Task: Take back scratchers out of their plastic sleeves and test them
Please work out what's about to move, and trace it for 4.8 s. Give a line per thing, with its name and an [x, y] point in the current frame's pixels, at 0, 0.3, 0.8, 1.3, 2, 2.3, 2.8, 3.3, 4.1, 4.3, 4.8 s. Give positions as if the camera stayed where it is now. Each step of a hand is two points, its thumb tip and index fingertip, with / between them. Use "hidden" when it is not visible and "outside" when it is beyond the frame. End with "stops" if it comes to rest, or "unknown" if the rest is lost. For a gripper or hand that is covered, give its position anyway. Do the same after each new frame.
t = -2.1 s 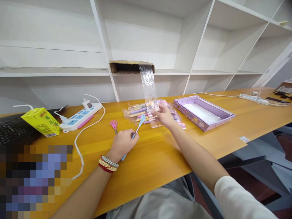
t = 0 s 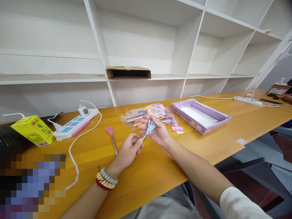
blue back scratcher: [144, 138] [144, 138] [143, 138] [142, 140] [117, 136] [118, 140] [128, 144] [123, 137] [129, 135] [140, 141] [142, 142]
clear plastic sleeve: [154, 119] [155, 119] [150, 120] [159, 113] [151, 139] [141, 151] [150, 150] [140, 129] [145, 127] [158, 117] [159, 118]
left hand: [142, 140]/[140, 139] [143, 140]/[141, 140] [141, 140]/[140, 140] [141, 140]/[140, 148] [121, 127]/[123, 134] [128, 132]/[129, 136] [136, 155]/[131, 149] [130, 130]/[127, 140] [133, 135]/[133, 143] [141, 140]/[140, 148] [144, 142]/[143, 150]
right hand: [152, 117]/[146, 117] [154, 116]/[152, 114] [153, 117]/[146, 118] [163, 111]/[155, 111] [147, 136]/[139, 128] [142, 157]/[128, 147] [152, 148]/[138, 144] [154, 125]/[140, 121] [144, 128]/[141, 122] [157, 114]/[156, 108] [169, 110]/[157, 109]

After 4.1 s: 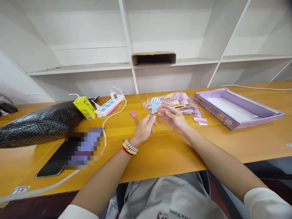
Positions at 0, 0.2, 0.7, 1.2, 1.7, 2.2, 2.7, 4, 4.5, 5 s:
blue back scratcher: [151, 117] [161, 124] [163, 126] [162, 124] [161, 124] [163, 123] [173, 115] [173, 104] [160, 111] [143, 114]
clear plastic sleeve: [167, 112] [181, 103] [182, 104] [179, 105] [181, 104] [174, 111] [185, 101] [174, 101] [159, 109] [141, 113]
left hand: [155, 118]/[155, 124] [162, 123]/[161, 130] [164, 125]/[163, 132] [164, 124]/[161, 132] [162, 123]/[160, 132] [164, 123]/[160, 130] [163, 127]/[162, 129] [165, 124]/[162, 129] [155, 115]/[155, 120] [148, 113]/[146, 117]
right hand: [166, 112]/[163, 107] [181, 100]/[179, 94] [194, 96]/[181, 95] [185, 99]/[175, 98] [190, 97]/[178, 95] [176, 105]/[169, 102] [186, 97]/[185, 93] [165, 112]/[160, 112] [158, 123]/[155, 125] [157, 131]/[156, 128]

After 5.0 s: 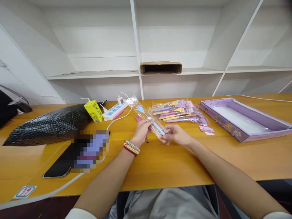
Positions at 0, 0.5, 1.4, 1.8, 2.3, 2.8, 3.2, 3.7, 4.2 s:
blue back scratcher: [150, 120] [151, 120] [150, 118] [152, 118] [154, 117] [153, 117] [156, 115] [166, 116] [170, 111]
clear plastic sleeve: [148, 119] [150, 119] [149, 116] [150, 116] [153, 115] [152, 115] [155, 113] [166, 115] [171, 108]
left hand: [155, 119]/[153, 123] [158, 121]/[157, 125] [157, 121]/[156, 123] [160, 122]/[159, 125] [166, 130]/[163, 123] [167, 136]/[161, 124] [168, 138]/[165, 125] [168, 138]/[167, 127] [168, 132]/[167, 124]
right hand: [163, 137]/[162, 134] [162, 137]/[161, 123] [163, 131]/[166, 132] [162, 133]/[169, 133] [163, 132]/[170, 132] [163, 131]/[170, 131] [163, 131]/[162, 130] [165, 131]/[163, 139] [166, 128]/[166, 136]

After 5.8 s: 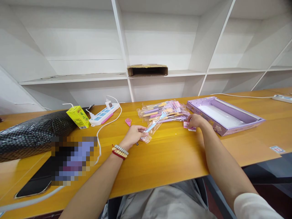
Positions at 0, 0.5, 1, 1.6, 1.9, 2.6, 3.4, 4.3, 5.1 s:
pink label card: [187, 125] [180, 113] [174, 110] [177, 110] [178, 112] [178, 114] [177, 114] [173, 118] [173, 119]
right hand: [189, 128]/[188, 124] [178, 113]/[182, 116] [172, 116]/[173, 116] [177, 112]/[180, 114] [177, 112]/[179, 111] [180, 113]/[178, 110] [177, 115]/[177, 109] [171, 117]/[176, 117] [171, 117]/[172, 116]

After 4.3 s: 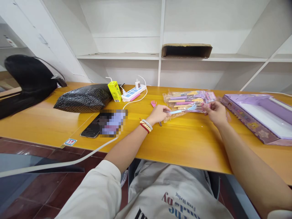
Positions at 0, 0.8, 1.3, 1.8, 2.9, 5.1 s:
left hand: [171, 115]/[171, 112] [171, 115]/[171, 112] [171, 114]/[171, 112] [170, 114]/[170, 112] [169, 115]/[170, 113] [170, 110]/[163, 104]
right hand: [202, 106]/[207, 107] [201, 106]/[202, 106] [204, 108]/[204, 108] [204, 111]/[203, 112] [204, 115]/[206, 113] unknown

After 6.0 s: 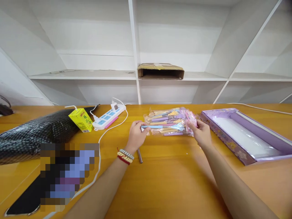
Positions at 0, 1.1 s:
blue back scratcher: [164, 127] [166, 113]
clear plastic sleeve: [167, 127] [167, 113]
pink label card: [191, 124] [182, 108]
left hand: [149, 128]/[147, 125] [156, 116]/[154, 117]
right hand: [189, 122]/[190, 127] [180, 110]/[184, 111]

